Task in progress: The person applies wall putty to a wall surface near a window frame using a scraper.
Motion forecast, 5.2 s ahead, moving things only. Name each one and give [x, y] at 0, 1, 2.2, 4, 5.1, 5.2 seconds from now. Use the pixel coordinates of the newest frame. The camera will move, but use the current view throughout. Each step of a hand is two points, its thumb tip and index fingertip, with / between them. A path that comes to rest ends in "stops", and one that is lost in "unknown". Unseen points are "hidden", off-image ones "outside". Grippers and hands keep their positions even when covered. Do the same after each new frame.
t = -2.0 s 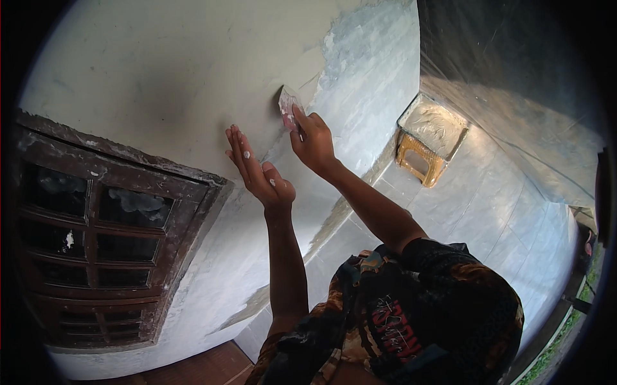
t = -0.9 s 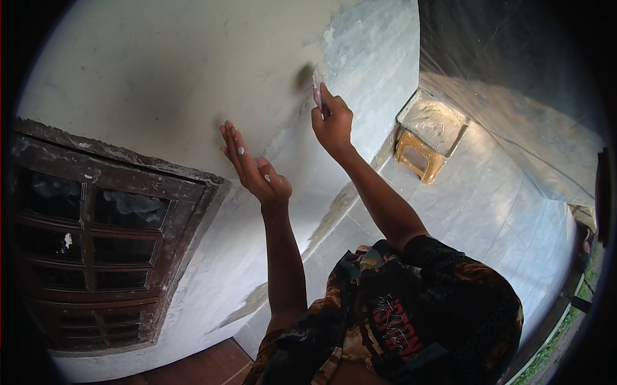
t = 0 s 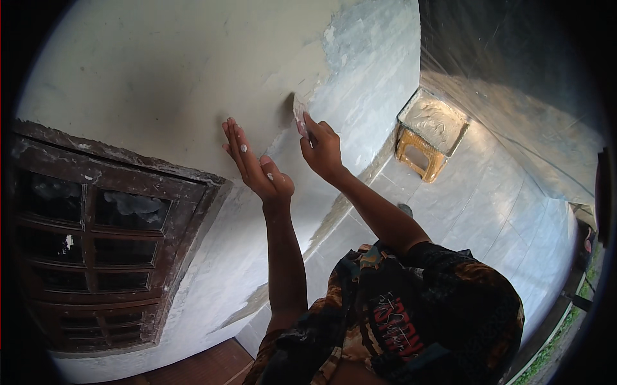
reddish hexagonal putty scraper: [300, 114] [301, 119] [318, 87] [312, 101] [289, 140] [305, 119]
right hand: [307, 134]/[307, 111] [305, 139]/[308, 115] [311, 114]/[317, 88] [311, 125]/[315, 103] [298, 153]/[296, 130] [309, 143]/[309, 119]

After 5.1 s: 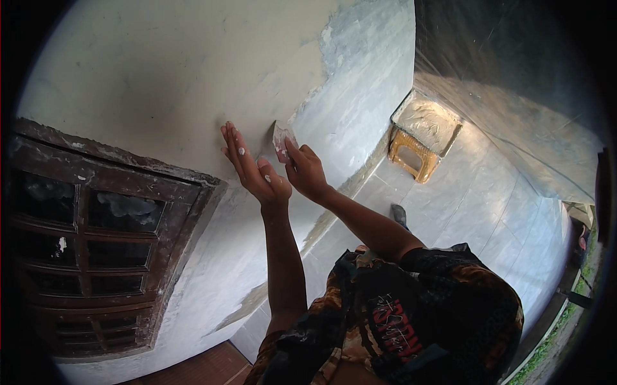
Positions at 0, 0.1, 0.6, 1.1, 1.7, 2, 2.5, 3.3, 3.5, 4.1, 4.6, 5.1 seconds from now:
reddish hexagonal putty scraper: [283, 141] [299, 120] [313, 104] [321, 100] [300, 133] [342, 115] [383, 90] [417, 107] [424, 119] [417, 137] [407, 145] [414, 152]
right hand: [292, 154]/[291, 130] [303, 143]/[304, 120] [311, 130]/[316, 106] [316, 125]/[322, 100] [309, 147]/[302, 144] [351, 128]/[344, 126] [393, 99]/[388, 98] [422, 112]/[418, 111] [426, 124]/[427, 125] [420, 141]/[420, 142] [411, 149]/[406, 147] [418, 156]/[416, 156]

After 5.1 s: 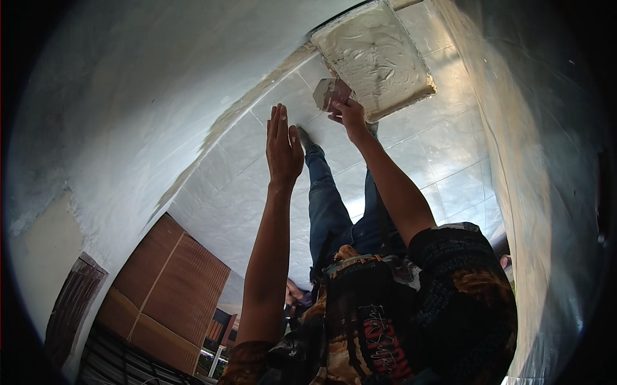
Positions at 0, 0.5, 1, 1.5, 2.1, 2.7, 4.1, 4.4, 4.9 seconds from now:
reddish hexagonal putty scraper: [332, 94] [327, 122] [365, 103] [342, 55] [365, 53] [362, 79] [366, 64] [361, 71] [366, 65]
left hand: [293, 126]/[286, 106] [296, 132]/[288, 112] [289, 133]/[283, 114] [294, 138]/[287, 119] [300, 132]/[292, 113] [302, 131]/[297, 112] [303, 133]/[298, 113] stops
right hand: [335, 103]/[333, 102] [324, 122]/[323, 124] [369, 97]/[369, 95] [347, 67]/[347, 64] [364, 60]/[370, 57] [362, 85]/[370, 80] [377, 73]/[379, 67] [369, 80]/[372, 74] [371, 76]/[373, 70]

